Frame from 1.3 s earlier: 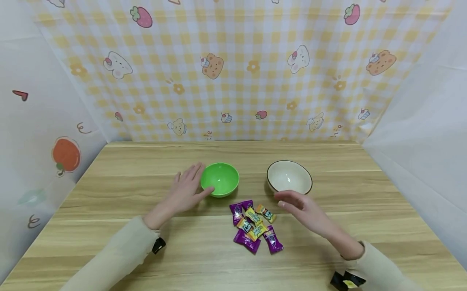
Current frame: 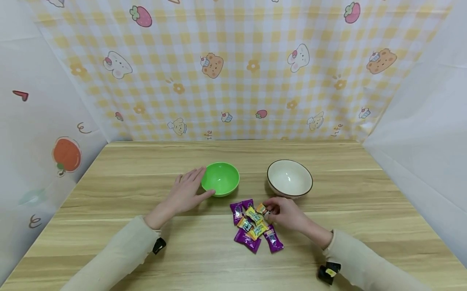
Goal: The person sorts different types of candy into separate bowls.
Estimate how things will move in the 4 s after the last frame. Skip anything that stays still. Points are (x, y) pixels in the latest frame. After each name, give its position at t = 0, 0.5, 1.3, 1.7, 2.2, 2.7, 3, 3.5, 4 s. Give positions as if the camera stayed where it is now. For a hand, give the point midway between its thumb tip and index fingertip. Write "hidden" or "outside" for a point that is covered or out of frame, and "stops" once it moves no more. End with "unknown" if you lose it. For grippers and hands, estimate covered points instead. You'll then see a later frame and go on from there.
yellow wrapped candy: (265, 212) (265, 213) (266, 193) (260, 182) (244, 180) (238, 174) (229, 182) (217, 183) (217, 183)
right hand: (262, 213) (262, 216) (264, 194) (257, 182) (241, 181) (233, 174) (230, 171) (234, 170) (246, 190)

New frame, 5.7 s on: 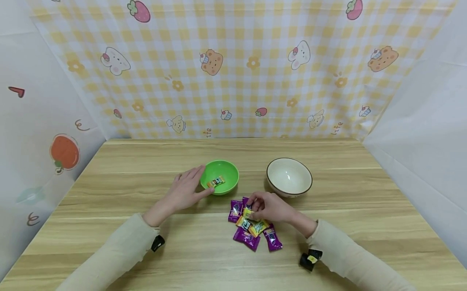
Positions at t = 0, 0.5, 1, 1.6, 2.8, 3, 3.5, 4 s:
yellow wrapped candy: (250, 214) (252, 210) (250, 204) (246, 182) (231, 166) (228, 167) (223, 185) (223, 185)
right hand: (247, 214) (250, 210) (247, 203) (243, 180) (226, 164) (223, 165) (226, 164) (233, 175)

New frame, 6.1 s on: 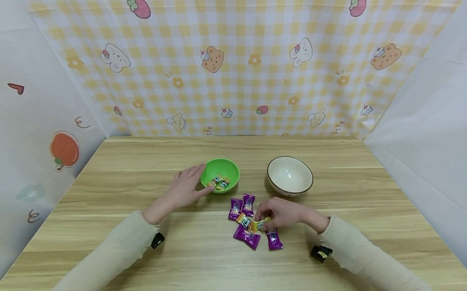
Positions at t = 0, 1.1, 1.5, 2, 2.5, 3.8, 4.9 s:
yellow wrapped candy: (260, 225) (258, 202) (252, 192) (244, 174) (236, 168) (219, 178) (219, 178)
right hand: (257, 227) (255, 204) (249, 192) (240, 174) (233, 166) (235, 174) (246, 219)

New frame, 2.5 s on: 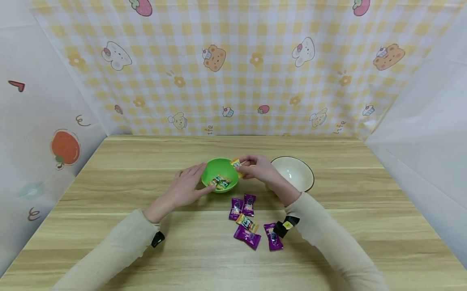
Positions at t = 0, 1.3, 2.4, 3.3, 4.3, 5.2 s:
yellow wrapped candy: (237, 167) (220, 177) stops
yellow wrapped candy: (247, 223) (247, 223) (247, 223) (246, 223) (249, 211) (251, 178)
right hand: (234, 166) (236, 174) (246, 219) (245, 227) (248, 215) (249, 180)

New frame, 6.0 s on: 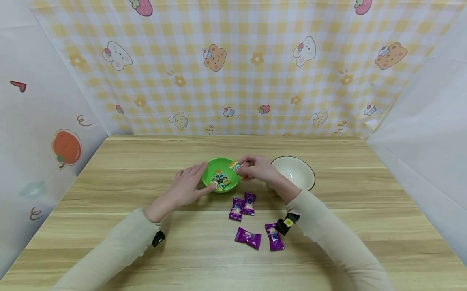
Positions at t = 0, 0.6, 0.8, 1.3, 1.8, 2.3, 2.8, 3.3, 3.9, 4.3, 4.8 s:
yellow wrapped candy: (236, 167) (226, 181) stops
right hand: (234, 169) (228, 166) (229, 165) (242, 159) (274, 171) (291, 178) (294, 178) stops

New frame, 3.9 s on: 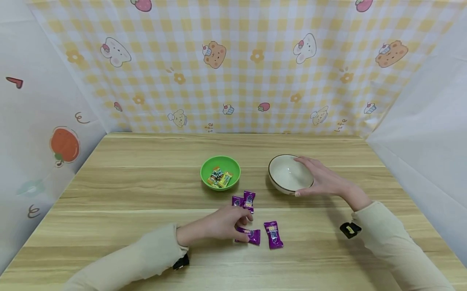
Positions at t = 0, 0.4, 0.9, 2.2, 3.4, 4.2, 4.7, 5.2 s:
purple wrapped candy: (248, 235) (248, 234) (247, 232) (263, 187) (284, 182) (287, 178) stops
left hand: (248, 232) (246, 238) (245, 238) (263, 189) (285, 174) (267, 199) (274, 224) (275, 234)

